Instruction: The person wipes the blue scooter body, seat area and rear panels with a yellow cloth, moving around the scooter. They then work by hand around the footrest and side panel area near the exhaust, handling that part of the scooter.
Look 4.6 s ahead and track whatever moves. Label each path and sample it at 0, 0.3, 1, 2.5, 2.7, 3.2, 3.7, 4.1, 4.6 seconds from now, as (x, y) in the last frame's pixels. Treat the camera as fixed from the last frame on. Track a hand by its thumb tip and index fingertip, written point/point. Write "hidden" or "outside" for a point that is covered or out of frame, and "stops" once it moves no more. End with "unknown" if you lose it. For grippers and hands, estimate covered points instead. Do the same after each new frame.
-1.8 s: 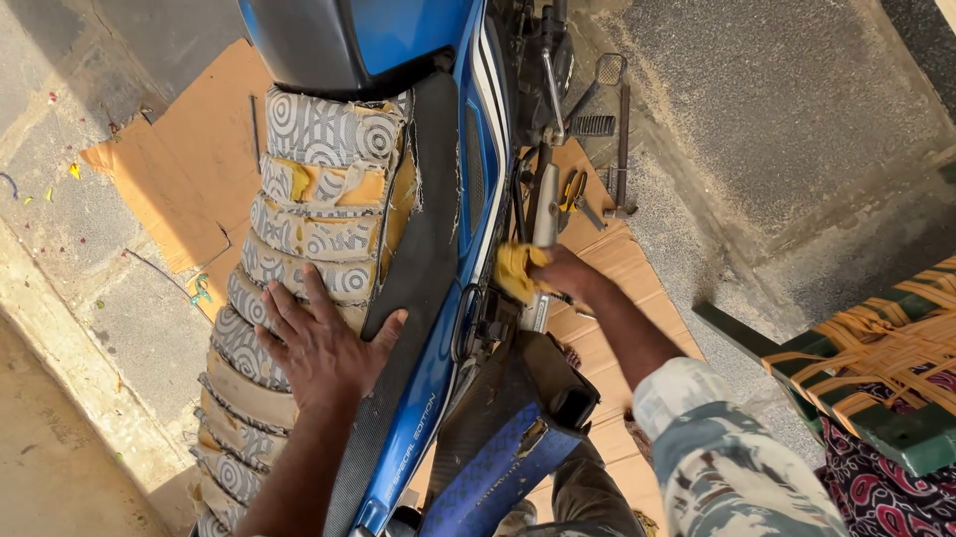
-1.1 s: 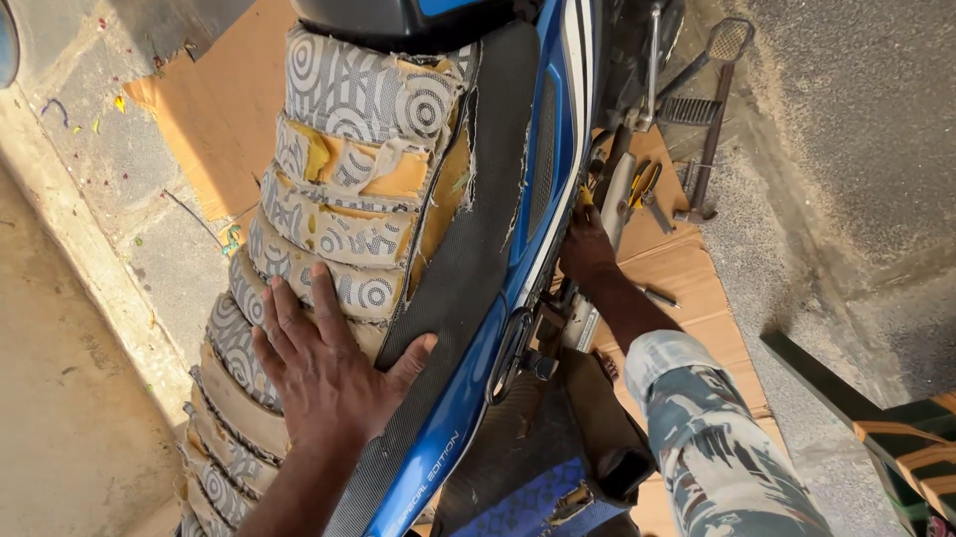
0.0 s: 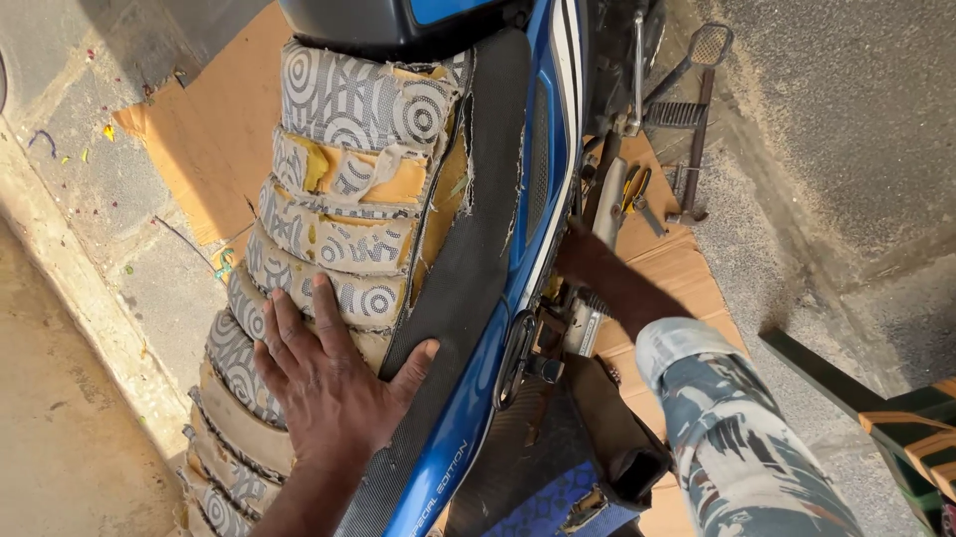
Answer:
yellow cloth: hidden hidden (575, 224) (571, 245) (567, 257) (570, 259) (579, 295) (554, 319) (560, 306)
right hand: (570, 276)/(554, 266) (571, 267)/(557, 258) (589, 231)/(571, 220) (576, 285)/(559, 264) (579, 288)/(562, 277) (596, 298)/(573, 279) (588, 305)/(576, 296) (543, 352)/(544, 316) (545, 349)/(550, 315)

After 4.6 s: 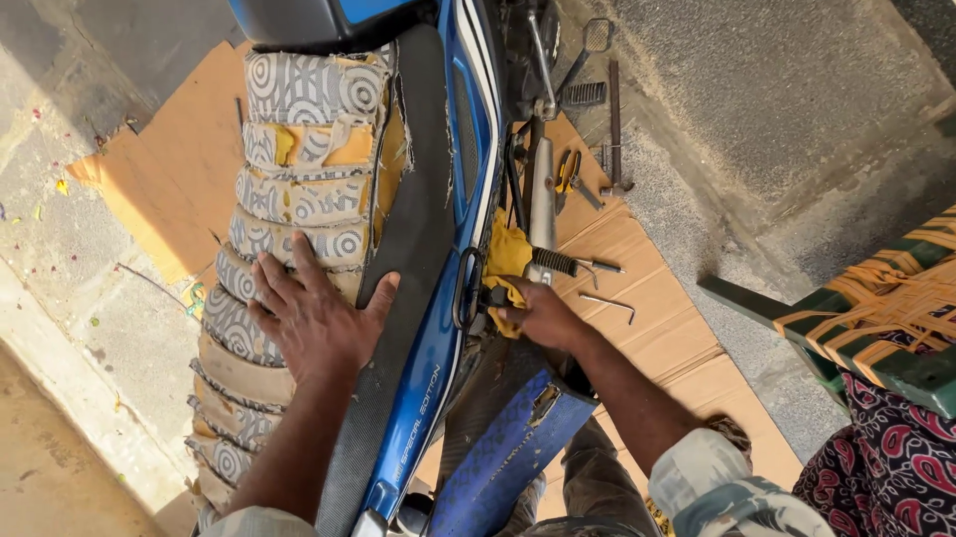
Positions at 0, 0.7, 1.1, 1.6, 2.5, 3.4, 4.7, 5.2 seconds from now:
yellow cloth: (508, 265) (505, 253) (571, 256) (549, 335) (214, 439) (197, 451) hidden hidden
small metal spanner: (589, 195) (589, 195) (589, 195) (589, 195) (589, 195) (589, 195) (589, 195) (529, 196)
left hand: (393, 276)/(289, 237) (388, 281)/(287, 244) (373, 275)/(271, 240) (343, 276)/(267, 258) (167, 470)/(144, 477) (168, 486)/(149, 473) unknown
right hand: (500, 302)/(502, 275) (506, 304)/(509, 273) (578, 274)/(576, 261) (582, 340)/(581, 326) (485, 369)/(474, 355) (483, 371)/(484, 359) (609, 258)/(613, 256) (571, 224)/(577, 207)

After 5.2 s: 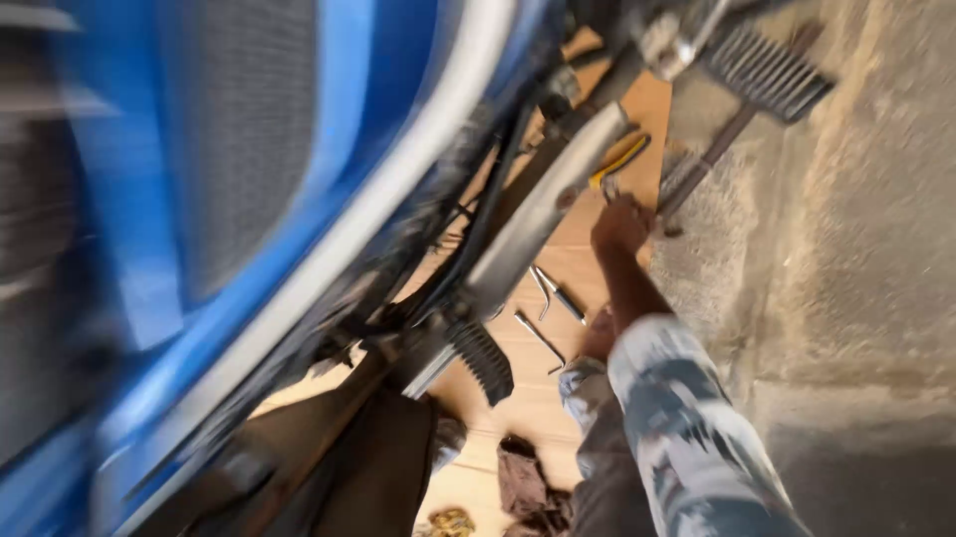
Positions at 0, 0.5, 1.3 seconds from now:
right hand: (613, 213)/(639, 201) (570, 404)/(541, 374) (413, 376)/(342, 393)

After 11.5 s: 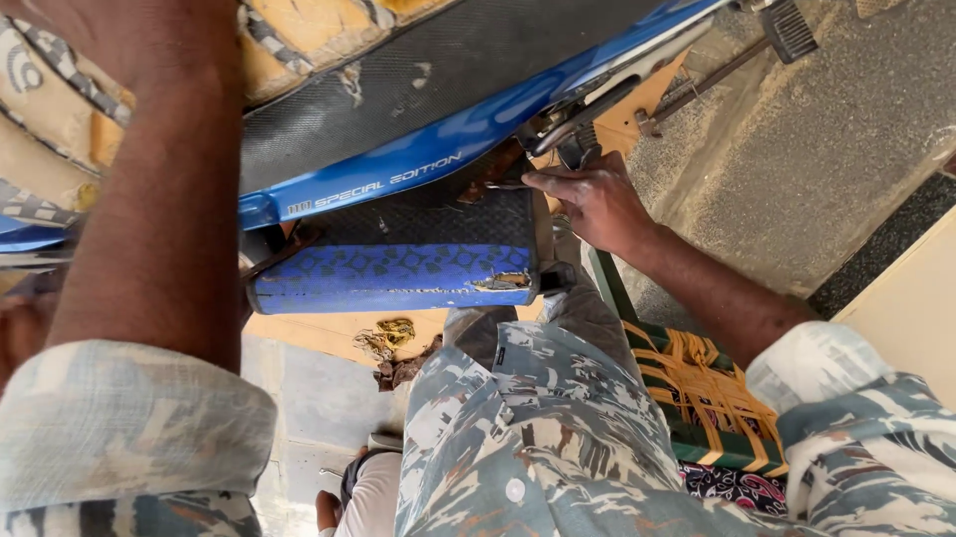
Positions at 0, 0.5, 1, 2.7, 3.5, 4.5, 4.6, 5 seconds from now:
small metal spanner: (509, 185) hidden hidden hidden hidden (489, 176) (480, 176) (489, 173)
right hand: (575, 204)/(529, 178) (549, 182)/(510, 169) (504, 227)/(489, 208) (591, 266)/(598, 250) (629, 267)/(632, 252) (522, 175)/(504, 166) (514, 170)/(496, 165) (524, 215)/(529, 212)

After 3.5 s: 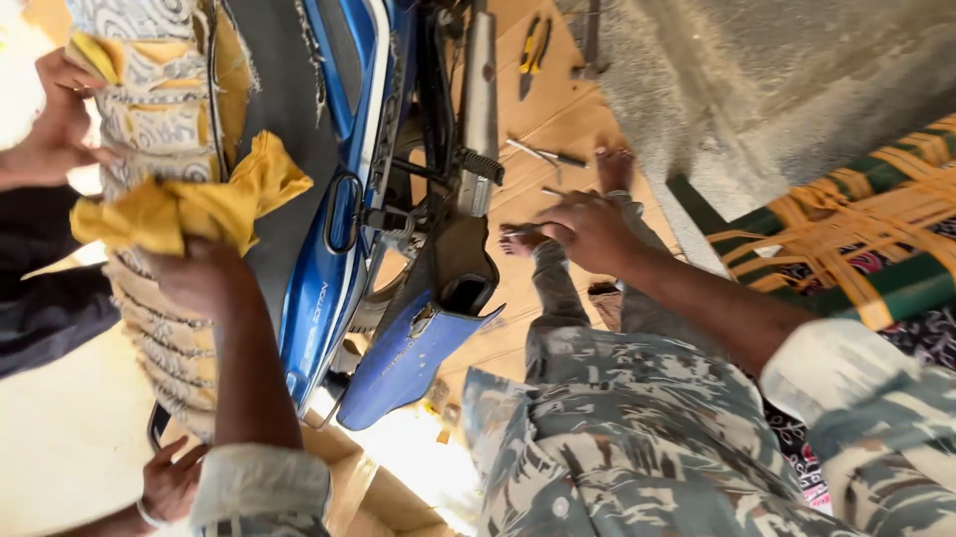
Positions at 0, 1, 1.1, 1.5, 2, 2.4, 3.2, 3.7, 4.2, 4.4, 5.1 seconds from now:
yellow cloth: (194, 206) (213, 185) (212, 187) (210, 192) (202, 190) (201, 190) (201, 193) (203, 189) (203, 188) (202, 189) (189, 187)
left hand: (178, 238)/(148, 232) (196, 196)/(167, 208) (196, 197)/(165, 207) (193, 199)/(163, 207) (190, 203)/(158, 206) (191, 205)/(159, 207) (195, 212)/(157, 205) (194, 207)/(154, 204) (196, 211)/(147, 207) (196, 211)/(144, 207) (184, 206)/(142, 202)
right hand: (554, 229)/(544, 218) (454, 238)/(437, 247) (451, 239)/(436, 249) (439, 279)/(444, 273) (462, 243)/(436, 242) (449, 232)/(434, 245) (443, 232)/(434, 247) (455, 269)/(449, 255) (449, 247)/(434, 250) (446, 256)/(436, 256) (427, 300)/(432, 291)

